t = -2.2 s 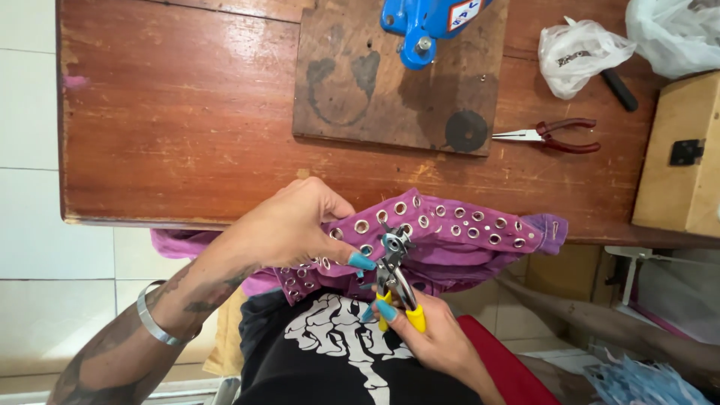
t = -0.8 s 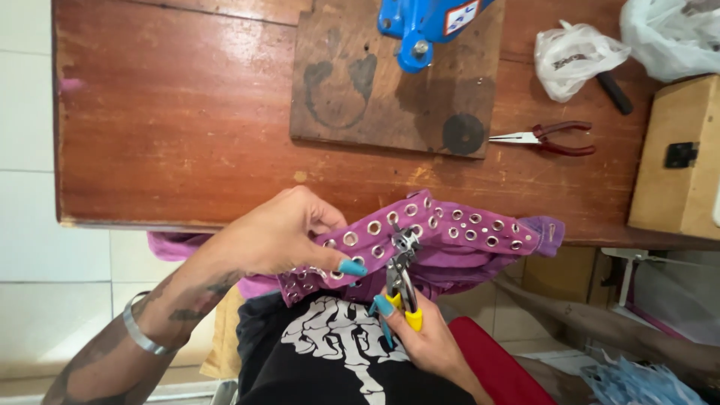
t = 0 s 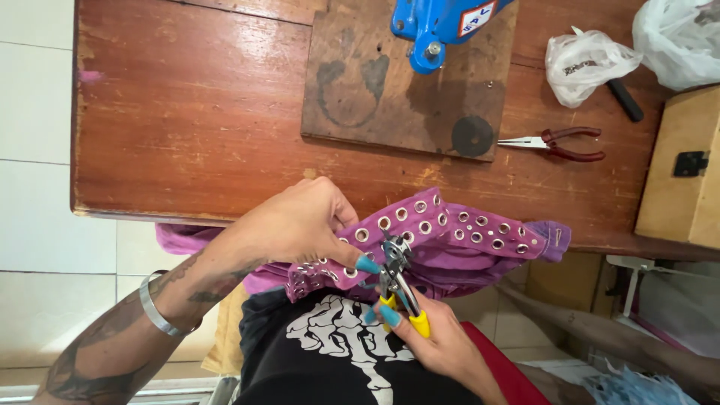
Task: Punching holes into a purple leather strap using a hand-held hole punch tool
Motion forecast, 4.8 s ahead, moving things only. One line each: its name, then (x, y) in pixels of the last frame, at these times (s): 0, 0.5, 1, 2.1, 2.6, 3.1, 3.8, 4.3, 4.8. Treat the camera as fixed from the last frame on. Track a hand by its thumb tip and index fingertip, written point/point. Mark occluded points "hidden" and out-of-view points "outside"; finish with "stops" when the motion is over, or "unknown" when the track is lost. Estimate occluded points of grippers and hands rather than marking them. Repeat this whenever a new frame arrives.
purple garment strap with metal eyelets: (385, 233) (383, 235) (373, 239) (379, 241) (378, 242) (392, 241) (389, 248) stops
left hand: (369, 270)/(351, 265) (364, 229)/(346, 263) (348, 282)/(399, 216) (362, 271)/(394, 242) (363, 274)/(396, 240) (364, 280)/(406, 221) (361, 277)/(406, 234) (362, 275)/(403, 234) (356, 274)/(403, 231)
right hand: (386, 316)/(377, 303) (386, 317)/(373, 316) (385, 323)/(372, 319) (386, 327)/(378, 324) (387, 326)/(376, 316) (388, 311)/(391, 320) (390, 329)/(385, 330) (393, 327)/(380, 315) (393, 326)/(385, 323)

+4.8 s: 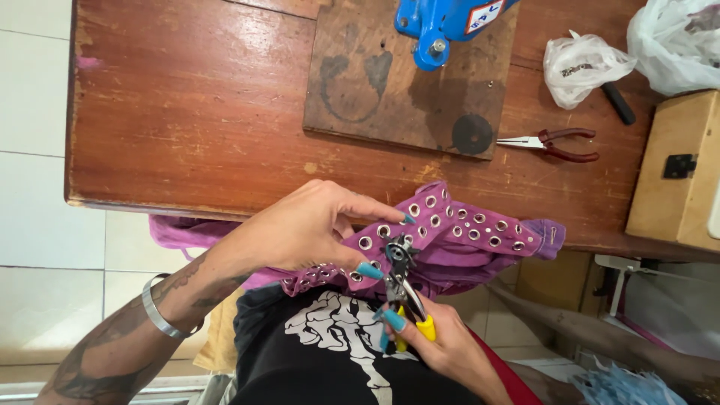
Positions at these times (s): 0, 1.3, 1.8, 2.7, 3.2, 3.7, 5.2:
yellow-handled rotary hole punch: (401, 289) (401, 294) (407, 290) (420, 283) (410, 299) (404, 298) (425, 309)
left hand: (362, 265)/(409, 224) (374, 275)/(415, 231) (373, 274)/(412, 228) (376, 283)/(419, 230) (371, 281)/(415, 231) (364, 275)/(417, 237) (350, 279)/(395, 229)
right hand: (395, 319)/(386, 317) (392, 326)/(378, 320) (397, 323)/(383, 317) (395, 307)/(401, 325) (391, 338)/(385, 327) (394, 332)/(384, 319) (424, 371)/(381, 323)

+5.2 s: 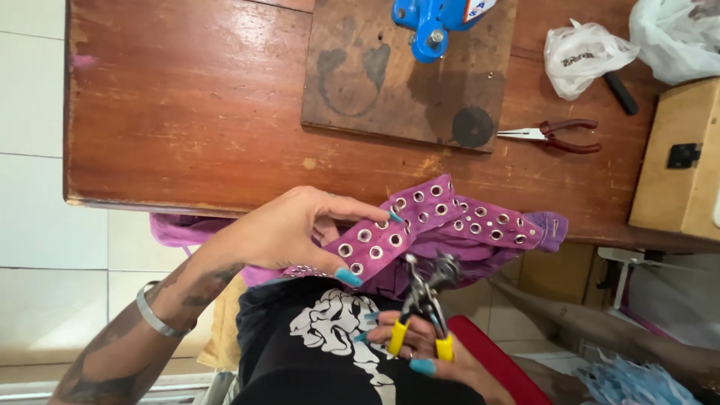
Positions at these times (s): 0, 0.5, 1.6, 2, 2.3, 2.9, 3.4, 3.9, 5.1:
yellow-handled rotary hole punch: (424, 301) (460, 310) (697, 175) (603, 264) (495, 318) (395, 312) (388, 295) (387, 291) (388, 297)
purple garment strap with metal eyelets: (389, 232) (376, 240) (431, 212) (406, 205) (403, 210) (385, 224) (386, 226) (383, 224) (375, 231)
left hand: (347, 273)/(392, 221) (324, 295)/(335, 244) (363, 279)/(367, 230) (360, 255)/(371, 210) (348, 268)/(364, 229) (335, 294)/(360, 237) (336, 297)/(364, 238) (334, 296)/(363, 239) (324, 294)/(347, 242)
right hand: (423, 364)/(381, 317) (417, 339)/(415, 304) (581, 214)/(560, 155) (534, 303)/(553, 247) (462, 360)/(447, 329) (400, 349)/(388, 323) (385, 332)/(374, 322) (382, 330)/(381, 331) (377, 326)/(365, 319)

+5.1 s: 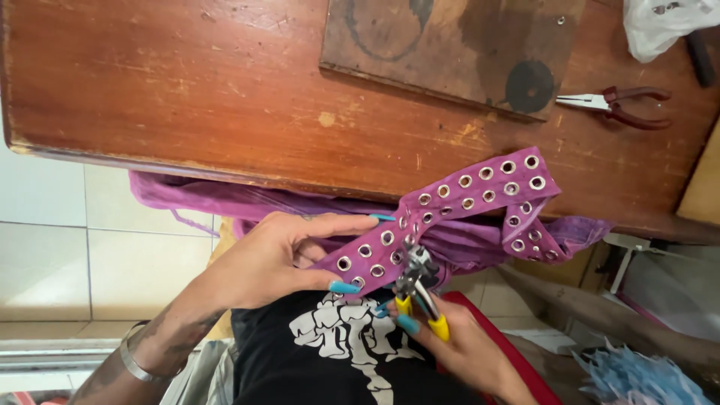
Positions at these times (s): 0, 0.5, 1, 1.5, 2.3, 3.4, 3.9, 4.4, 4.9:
yellow-handled rotary hole punch: (417, 288) (419, 293) (411, 299) (410, 295) (411, 289) (402, 301) (401, 300) (413, 294) (407, 300)
purple garment strap with metal eyelets: (416, 214) (412, 220) (416, 222) (412, 220) (411, 218) (404, 235) (405, 235) (409, 238) (410, 230)
left hand: (350, 286)/(379, 224) (352, 283)/(385, 212) (351, 286)/(398, 250) (350, 283)/(392, 241) (358, 285)/(395, 239) (350, 292)/(391, 237) (350, 291)/(391, 240) (344, 291)/(387, 231) (352, 276)/(382, 229)
right hand: (405, 322)/(388, 311) (416, 333)/(399, 318) (414, 338)/(399, 327) (408, 336)/(407, 341) (397, 325)/(408, 337) (395, 339)/(396, 345) (394, 339)/(387, 334) (396, 320)/(412, 339) (399, 340)/(382, 323)

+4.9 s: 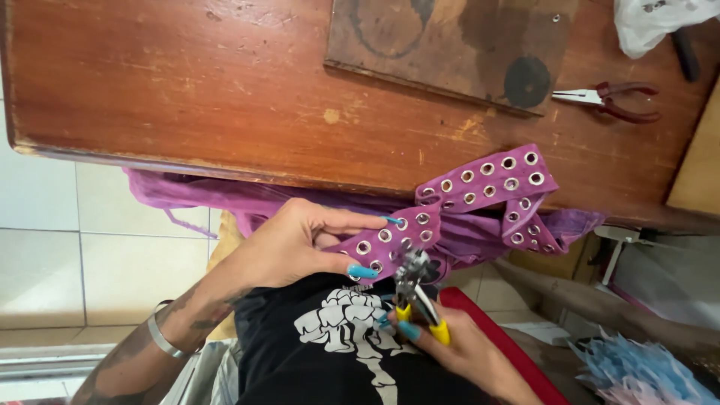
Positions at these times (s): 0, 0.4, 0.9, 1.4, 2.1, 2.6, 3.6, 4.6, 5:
yellow-handled rotary hole punch: (413, 292) (403, 298) (401, 296) (410, 294) (465, 267) (439, 305) (437, 310) (440, 301) (427, 299)
purple garment strap with metal eyelets: (416, 224) (413, 233) (409, 232) (414, 233) (440, 245) (411, 250) (408, 262) (410, 255) (405, 262)
left hand: (361, 270)/(389, 224) (360, 282)/(390, 237) (357, 281)/(387, 236) (361, 282)/(390, 231) (405, 293)/(433, 223) (384, 286)/(408, 229) (388, 291)/(417, 241) (403, 298)/(412, 233) (401, 305)/(416, 244)
right hand: (407, 331)/(388, 316) (398, 333)/(385, 327) (396, 332)/(393, 328) (400, 324)/(403, 326) (452, 306)/(460, 316) (442, 351)/(423, 340) (441, 353)/(423, 336) (435, 342)/(412, 334) (423, 337)/(428, 350)

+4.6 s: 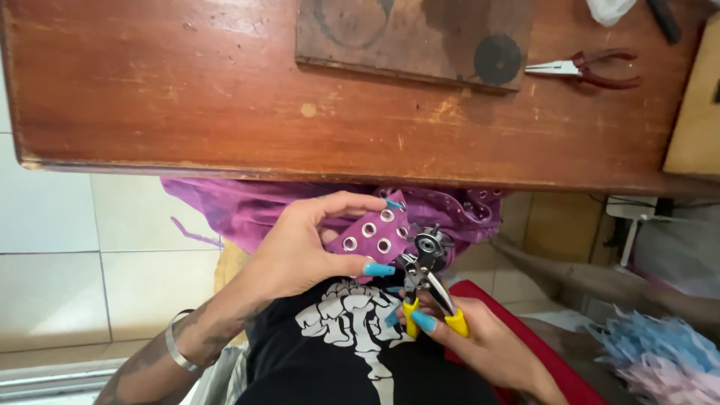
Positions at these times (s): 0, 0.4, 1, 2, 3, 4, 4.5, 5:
yellow-handled rotary hole punch: (426, 279) (416, 278) (423, 286) (415, 282) (418, 284) (418, 292) stops
purple garment strap with metal eyelets: (386, 231) (383, 238) (381, 239) (381, 241) (379, 236) (371, 237) (370, 244) (365, 248)
left hand: (381, 273)/(387, 210) (381, 280)/(392, 221) (380, 269)/(393, 228) (381, 276)/(396, 226) (355, 279)/(367, 215) (338, 276)/(364, 219) (340, 283)/(369, 226) (342, 285)/(370, 229)
right hand: (421, 317)/(402, 314) (412, 315)/(420, 329) (417, 320)/(402, 306) (414, 320)/(397, 320) (400, 346)/(385, 300) (428, 342)/(415, 321) (431, 345)/(424, 324) (434, 348)/(437, 331)

